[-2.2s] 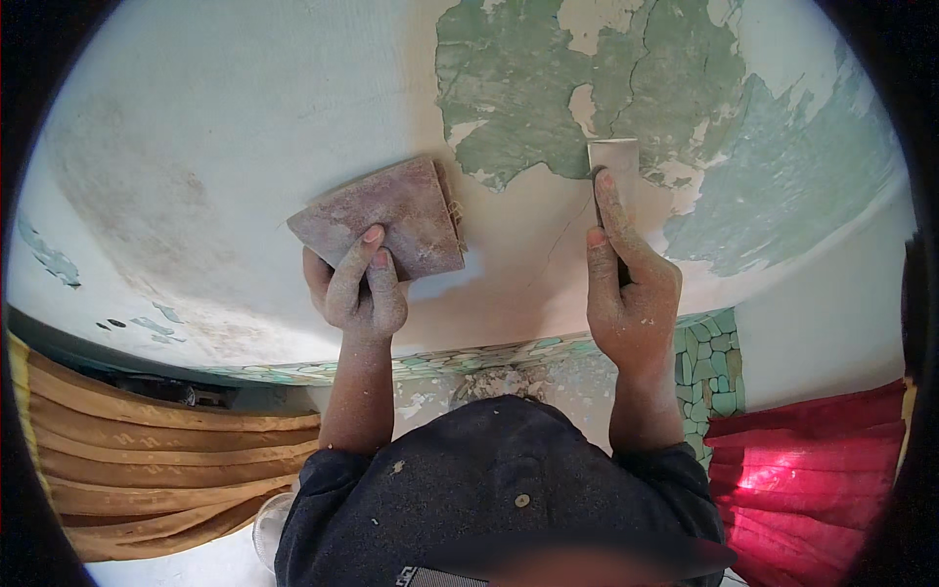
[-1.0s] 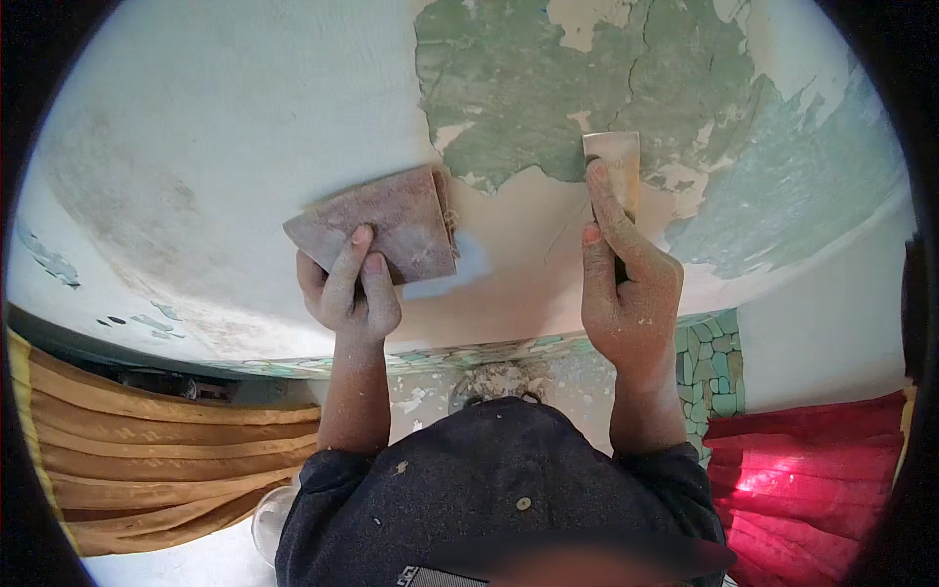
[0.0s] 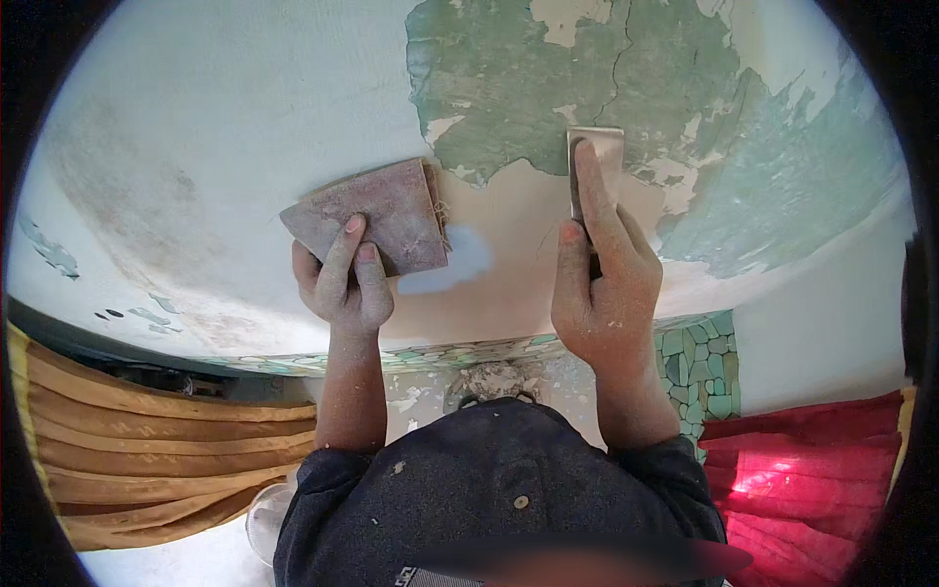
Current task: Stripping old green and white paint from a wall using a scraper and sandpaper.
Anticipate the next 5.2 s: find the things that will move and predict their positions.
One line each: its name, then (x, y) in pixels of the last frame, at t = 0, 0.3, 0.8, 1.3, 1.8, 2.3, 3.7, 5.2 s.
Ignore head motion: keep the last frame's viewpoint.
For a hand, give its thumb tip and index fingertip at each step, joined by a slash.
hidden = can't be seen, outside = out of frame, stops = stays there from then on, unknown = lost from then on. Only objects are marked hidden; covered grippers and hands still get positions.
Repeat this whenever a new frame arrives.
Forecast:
metal scraper with black and yellow handle: (594, 217) (590, 226) (597, 210) (608, 220) (600, 201) (590, 215) (582, 192) (578, 187)
right hand: (583, 224)/(588, 153) (574, 216)/(584, 155) (581, 203)/(579, 146) (593, 208)/(588, 151) (583, 191)/(571, 132) (572, 202)/(570, 145) (556, 174)/(560, 108) (551, 144)/(549, 83)

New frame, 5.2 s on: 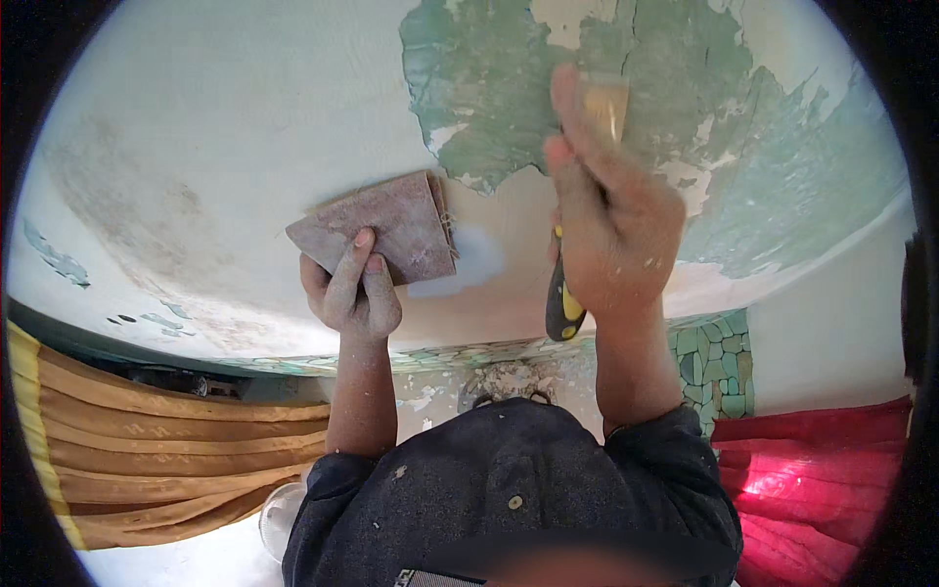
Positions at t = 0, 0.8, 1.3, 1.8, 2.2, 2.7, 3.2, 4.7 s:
metal scraper with black and yellow handle: (585, 191) (578, 226) (589, 192) (603, 219) (631, 222) (622, 212) (585, 218) (595, 227)
right hand: (557, 147)/(554, 84) (554, 187)/(551, 127) (555, 154)/(554, 88) (596, 179)/(619, 105) (647, 207)/(712, 148) (596, 196)/(635, 137) (583, 199)/(589, 142) (591, 200)/(590, 145)

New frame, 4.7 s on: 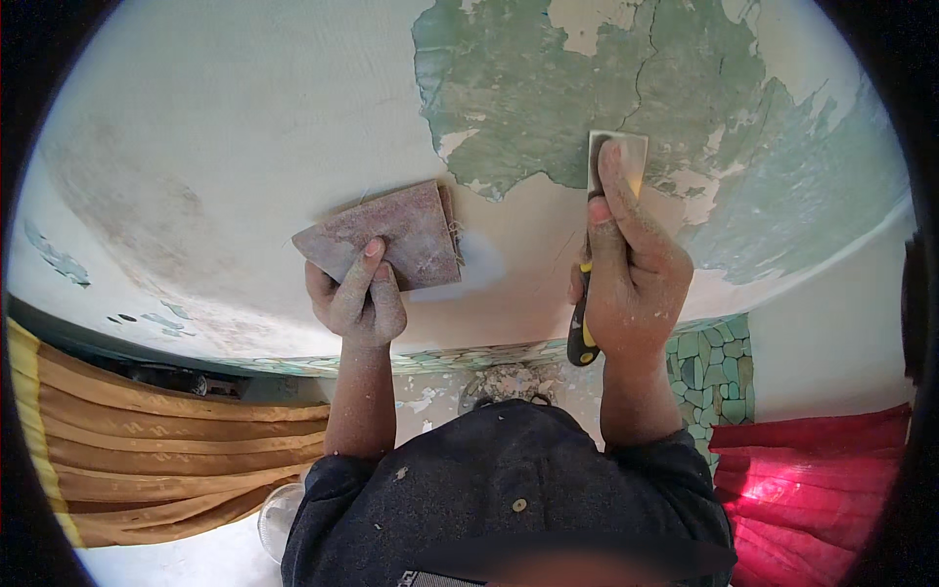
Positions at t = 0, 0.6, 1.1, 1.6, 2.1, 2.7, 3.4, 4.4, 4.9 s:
metal scraper with black and yellow handle: (603, 235) (596, 234) (591, 200) (580, 204) (587, 196) (570, 215) (572, 198) (571, 211) (637, 202)
left hand: (375, 265)/(375, 240) (374, 262)/(376, 239) (380, 262)/(382, 239) (381, 261)/(384, 241) (383, 259)/(385, 237) (379, 259)/(384, 237) (384, 256)/(390, 237) (391, 251)/(400, 242) (387, 254)/(402, 250)
right hand: (600, 207)/(600, 152) (595, 190)/(590, 131) (590, 158)/(582, 97) (567, 180)/(562, 110) (573, 150)/(561, 88) (558, 167)/(535, 110) (555, 148)/(515, 111) (565, 161)/(521, 140) (636, 158)/(600, 135)

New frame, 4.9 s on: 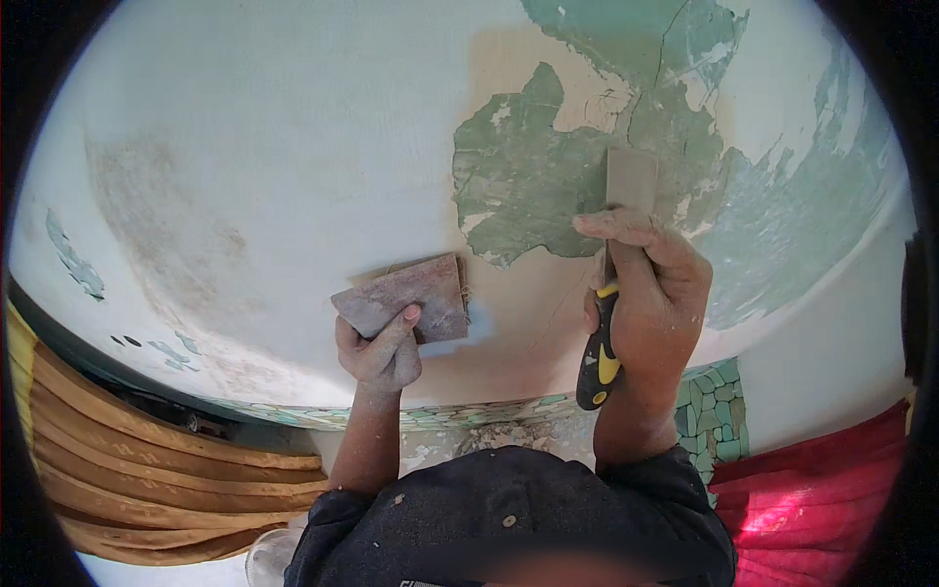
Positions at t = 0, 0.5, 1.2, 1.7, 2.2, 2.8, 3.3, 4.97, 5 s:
metal scraper with black and yellow handle: (619, 269) (613, 265) (597, 229) (590, 260) (585, 261) (594, 264) (586, 259) (523, 319) (521, 314)
left hand: (402, 311)/(417, 308) (411, 312)/(416, 311) (408, 305)/(419, 303) (414, 306)/(423, 306) (417, 305)/(422, 305) (423, 306)/(424, 307) stops
right hand: (619, 231)/(590, 216) (609, 232)/(576, 228) (588, 206)/(552, 202) (582, 229)/(544, 231) (581, 222)/(541, 224) (589, 231)/(547, 231) (585, 231)/(539, 229) (515, 310)/(480, 298) (518, 308)/(481, 297)

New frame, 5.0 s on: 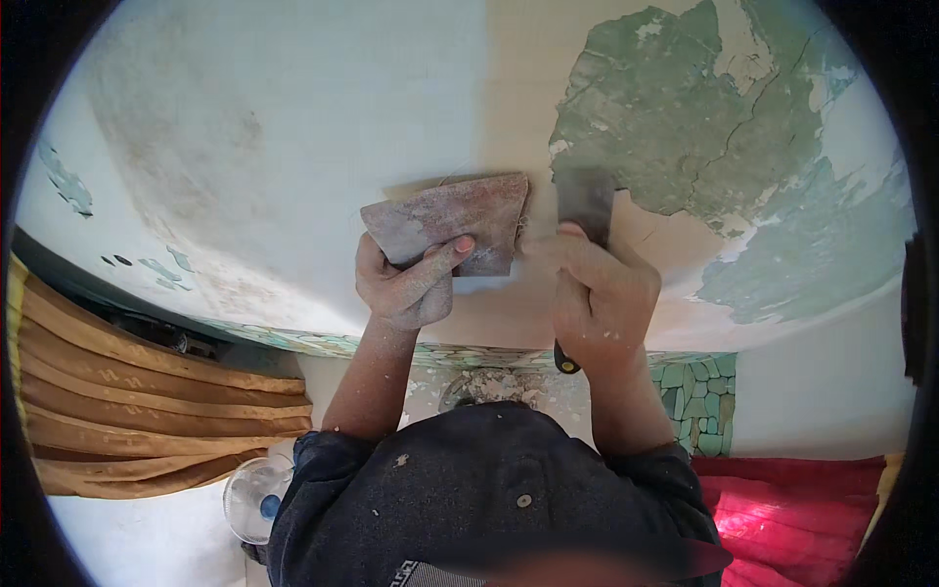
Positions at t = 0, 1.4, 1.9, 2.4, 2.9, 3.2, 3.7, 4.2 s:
folded reddish-brown sandpaper: (449, 225) (447, 223) (448, 247) (440, 235) (403, 235) (376, 192) (367, 170) (347, 178)
metal scraper with black and yellow handle: (578, 261) (547, 215) (536, 214) (513, 208) (537, 208) (543, 198) (566, 132) (563, 203)
left hand: (461, 240)/(458, 236) (453, 239)/(460, 235) (478, 295)/(483, 274) (500, 304)/(479, 265) (426, 273)/(427, 268) (378, 218)/(393, 216) (390, 211)/(380, 211) (388, 207)/(349, 184)
right hand: (574, 254)/(539, 233) (531, 205)/(498, 206) (531, 183)/(490, 191) (505, 219)/(513, 163) (538, 242)/(539, 196) (532, 225)/(533, 194) (549, 178)/(542, 142) (571, 228)/(585, 143)

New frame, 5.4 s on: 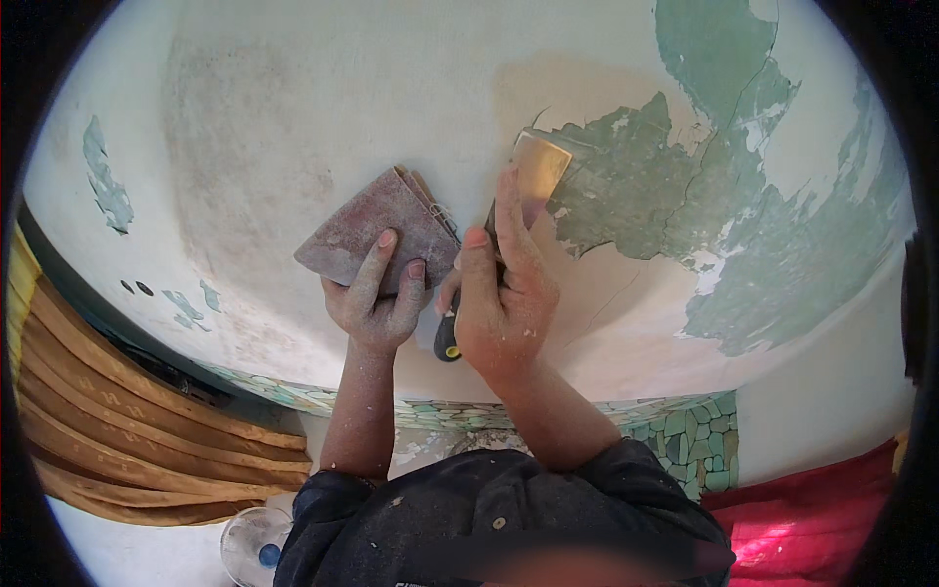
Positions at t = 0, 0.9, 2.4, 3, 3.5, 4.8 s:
metal scraper with black and yellow handle: (500, 242) (539, 204) (577, 238) (590, 207) (573, 250) (594, 247)
left hand: (415, 262)/(390, 233) (411, 264)/(390, 239) (404, 272)/(396, 256) stops
right hand: (505, 208)/(536, 139) (512, 199)/(493, 203) (568, 244)/(544, 244) (570, 207)/(549, 209) (569, 243)/(549, 247) (591, 237)/(574, 246)

